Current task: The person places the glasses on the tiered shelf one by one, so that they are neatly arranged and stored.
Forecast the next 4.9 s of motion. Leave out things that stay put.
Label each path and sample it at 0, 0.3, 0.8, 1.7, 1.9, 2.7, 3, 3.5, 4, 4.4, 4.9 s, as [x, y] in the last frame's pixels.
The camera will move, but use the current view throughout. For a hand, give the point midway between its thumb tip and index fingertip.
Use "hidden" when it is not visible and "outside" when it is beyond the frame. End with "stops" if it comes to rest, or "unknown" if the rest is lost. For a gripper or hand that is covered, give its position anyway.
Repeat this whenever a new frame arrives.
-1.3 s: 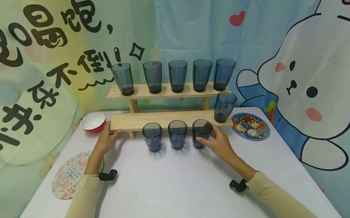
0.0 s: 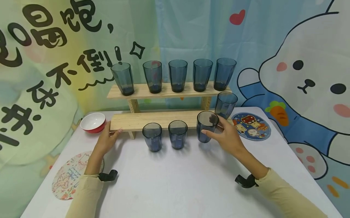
dark blue translucent glass: [206, 127] [206, 115] [199, 109] stops
dark blue translucent glass: [178, 134] [178, 134] [178, 134] [178, 134] [178, 134] [178, 134] [178, 134] [178, 135] [180, 133] [178, 120] [170, 109]
right hand: [210, 122] [209, 112] [202, 103] [202, 104] [202, 103] [204, 120] [191, 127] [182, 129] [183, 127] [180, 115] [175, 103]

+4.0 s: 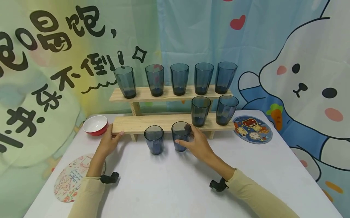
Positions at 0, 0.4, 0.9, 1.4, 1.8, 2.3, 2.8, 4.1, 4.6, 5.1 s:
dark blue translucent glass: [181, 136] [179, 123] [171, 112] stops
dark blue translucent glass: [155, 140] [155, 140] [155, 140] [155, 140] [155, 140] [155, 140] [155, 140] [155, 140] [151, 135] [145, 123]
right hand: [185, 130] [182, 118] [176, 106] [177, 105] [177, 106] [179, 109] [164, 135] [158, 134] [155, 130] [150, 116]

